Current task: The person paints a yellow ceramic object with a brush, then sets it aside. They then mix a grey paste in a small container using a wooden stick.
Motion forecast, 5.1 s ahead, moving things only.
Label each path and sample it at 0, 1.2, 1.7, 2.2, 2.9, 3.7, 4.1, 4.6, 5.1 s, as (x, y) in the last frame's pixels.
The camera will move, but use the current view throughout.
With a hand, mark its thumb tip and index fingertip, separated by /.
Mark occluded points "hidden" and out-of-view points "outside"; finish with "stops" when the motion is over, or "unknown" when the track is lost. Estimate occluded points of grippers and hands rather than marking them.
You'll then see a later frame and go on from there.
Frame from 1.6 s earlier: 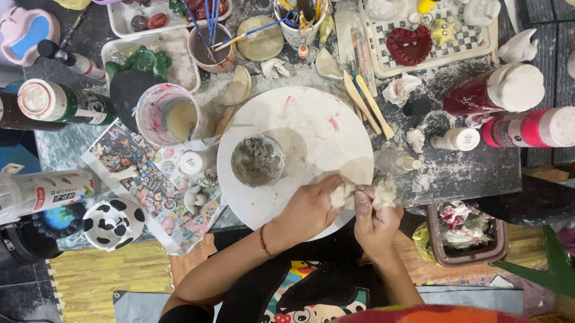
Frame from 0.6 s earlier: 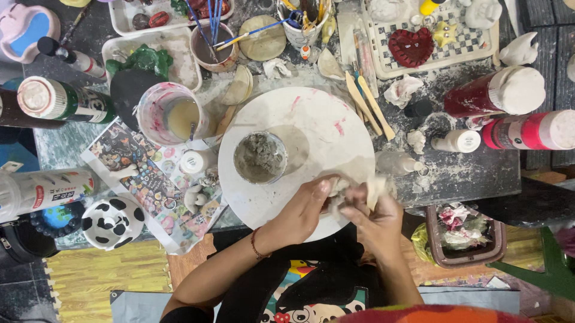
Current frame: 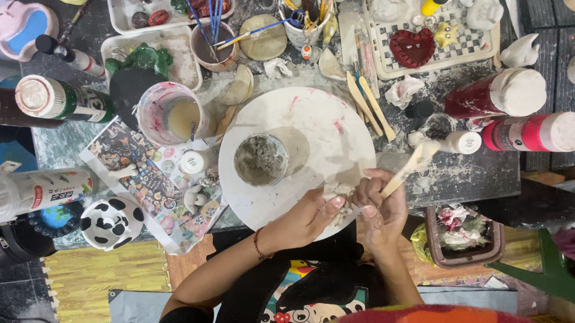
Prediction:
wooden sculpting stick: (402, 174) (415, 197) (412, 192) (428, 178) (412, 224) (408, 184) (393, 177) (383, 182) (364, 186)
lump of grey clay: (338, 195) (328, 196) (330, 186) (364, 178) (328, 183) (336, 178) (321, 181) (333, 181) (334, 172)
left hand: (339, 202)/(349, 200) (343, 201)/(339, 209) (329, 196)/(346, 185) (316, 179)/(341, 173) (321, 156)/(320, 179) (329, 161)/(346, 169) (316, 158)/(326, 185) (347, 199)/(337, 186) (364, 214)/(335, 143)
right hand: (365, 206)/(368, 175) (385, 201)/(365, 189) (367, 193)/(372, 189) (367, 184)/(385, 189) (352, 208)/(373, 210) (350, 200)/(370, 186) (402, 194)/(385, 178) (393, 189)/(378, 206) (374, 194)/(366, 214)

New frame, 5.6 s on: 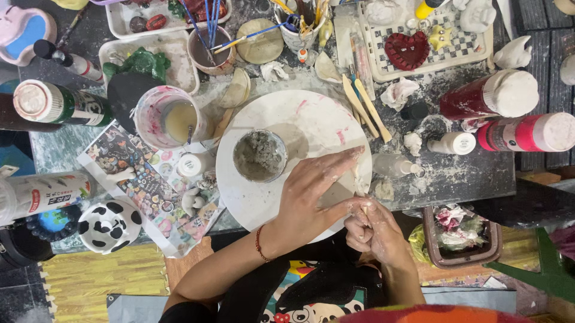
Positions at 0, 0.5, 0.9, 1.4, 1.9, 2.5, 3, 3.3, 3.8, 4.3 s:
wooden sculpting stick: (360, 187) (357, 203) (358, 201) (366, 198) (364, 195) (360, 194) (354, 200) (355, 207) (359, 218) (373, 190)
left hand: (364, 205)/(357, 157) (353, 197)/(353, 172) (340, 186)/(342, 173) (322, 191)/(327, 172) (325, 195)/(333, 179) (324, 201)/(326, 174) (349, 221)/(337, 165) (350, 210)/(345, 181) (341, 208)/(345, 200) (347, 210)/(343, 187)
right hand: (373, 203)/(350, 208) (367, 213)/(350, 219) (382, 215)/(368, 232) (382, 208)/(372, 225) (378, 206)/(365, 221) (375, 201)/(363, 216) (363, 207)/(352, 226) (365, 207)/(362, 233) (376, 215)/(373, 238) (380, 210)/(368, 216)

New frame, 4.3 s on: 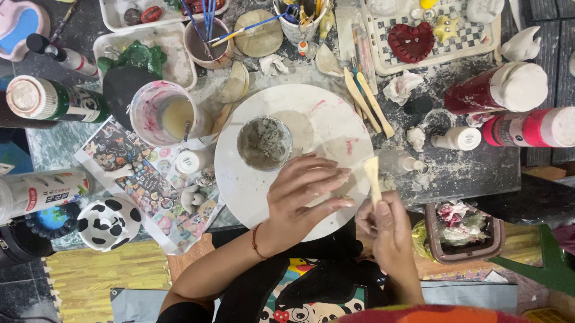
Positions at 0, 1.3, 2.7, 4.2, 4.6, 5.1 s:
wooden sculpting stick: (375, 187) (381, 193) (311, 156) (304, 145) (321, 165) (322, 167)
small patterned cup of grey paste: (265, 144) (265, 144) (265, 144) (281, 162) (283, 176) (283, 183)
lump of grey clay: hidden (332, 180) (320, 186) stops
left hand: (349, 208)/(344, 184) (330, 195)/(335, 179) (294, 187)/(220, 142) (288, 190)/(272, 133) (290, 207)/(272, 150) (283, 211)/(281, 156)
right hand: (382, 207)/(369, 213) (387, 210)/(383, 212) (322, 171)/(330, 164) (306, 155)/(305, 143) (334, 166)/(334, 165) (360, 188)/(341, 170)

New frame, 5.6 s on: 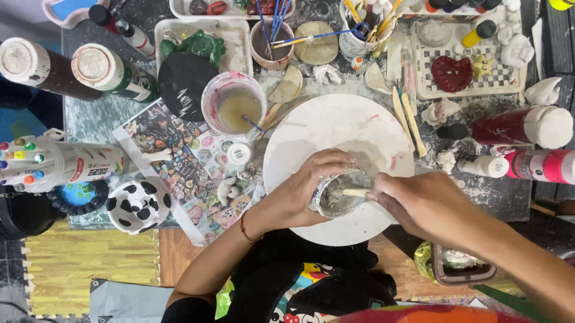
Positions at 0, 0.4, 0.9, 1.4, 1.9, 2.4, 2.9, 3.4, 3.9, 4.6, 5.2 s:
wooden sculpting stick: (361, 193) (359, 193) (375, 196) (352, 202) (352, 203) (406, 217) (377, 199) (378, 208) (400, 224) (398, 223) (414, 223)
small patterned cup of grey paste: (341, 192) (342, 184) (347, 189) (344, 172) (342, 165) (332, 151) (326, 138) stops
lump of grey clay: (367, 192) (367, 192) (367, 192) (367, 192) (367, 192) (367, 192) (367, 192) (374, 192) stops
left hand: (339, 218)/(346, 169) (351, 207)/(337, 165) (334, 193)/(360, 184) (343, 190)/(340, 171) (346, 177)/(340, 167) (342, 180)/(319, 122) (375, 224)/(380, 178) (368, 212)/(384, 192) (368, 217)/(380, 192) (403, 217)/(411, 187) (370, 208)/(385, 187)
right hand: (381, 199)/(377, 187) (375, 201)/(377, 196) (402, 220)/(402, 208) (366, 218)/(369, 215) (368, 205)/(371, 211) (415, 230)/(427, 223) (387, 221)/(393, 215) (386, 225)/(387, 214) (410, 239)/(410, 231) (415, 230)/(406, 232) (432, 238)/(424, 237)

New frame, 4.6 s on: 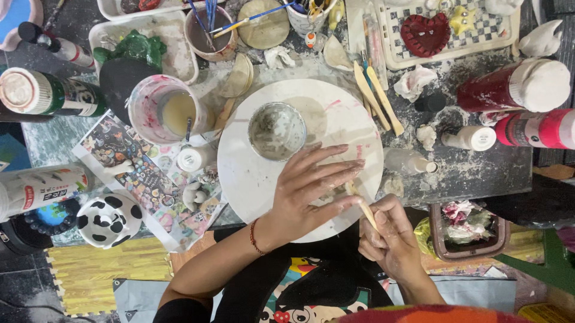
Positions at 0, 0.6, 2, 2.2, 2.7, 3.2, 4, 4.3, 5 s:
wooden sculpting stick: (365, 208) (388, 205) (304, 115) (296, 119) (312, 135) (296, 157) (293, 157) (287, 151) (309, 170)
small patterned cup of grey paste: (277, 131) (277, 131) (294, 124) (295, 128) (295, 137) (299, 149) (293, 144) (295, 148) (301, 147)
lump of grey clay: (335, 179) (336, 177) (294, 194) stops
left hand: (356, 205)/(356, 173) (330, 196)/(341, 173) (304, 158)/(274, 94) (303, 161)/(276, 95) (301, 169)/(282, 108) (302, 172)/(292, 120) (299, 171)/(282, 121) (303, 169)/(281, 123) (303, 177)/(294, 133)
right hand: (382, 214)/(373, 217) (406, 220)/(398, 219) (320, 141)/(319, 130) (318, 144)/(308, 129) (326, 157)/(324, 146) (326, 172)/(314, 161) (329, 167)/(308, 154) (324, 178)/(303, 162) (326, 194)/(322, 181)

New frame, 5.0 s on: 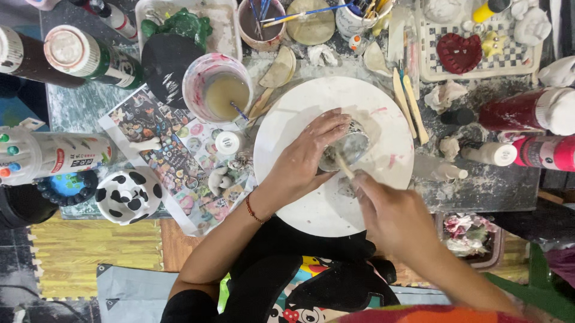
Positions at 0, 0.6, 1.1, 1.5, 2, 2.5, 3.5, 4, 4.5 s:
wooden sculpting stick: (346, 169) (369, 183) (344, 190) (343, 191) (346, 181) (364, 188) (380, 211) (409, 203) (404, 204)
small patterned cup of grey paste: (344, 145) (347, 154) (338, 163) (336, 156) (343, 163) (334, 148) (335, 137) stops
lump of grey clay: (348, 188) (348, 188) (348, 188) (348, 188) (348, 188) (348, 188) (364, 177) (370, 174) (368, 167)
left hand: (340, 175)/(347, 130) (353, 181)/(342, 142) (350, 187)/(322, 169) (359, 184)/(316, 163) (353, 191)/(333, 155) (354, 180)/(318, 124) (379, 196)/(388, 177) (369, 188)/(379, 171) (360, 183)/(372, 157)
right hand: (361, 194)/(359, 181) (383, 191)/(375, 190) (359, 215)/(360, 207) (358, 199)/(352, 195) (362, 194)/(363, 189) (382, 203)/(380, 193) (396, 227)/(391, 214) (424, 223)/(419, 214) (422, 216)/(411, 211)

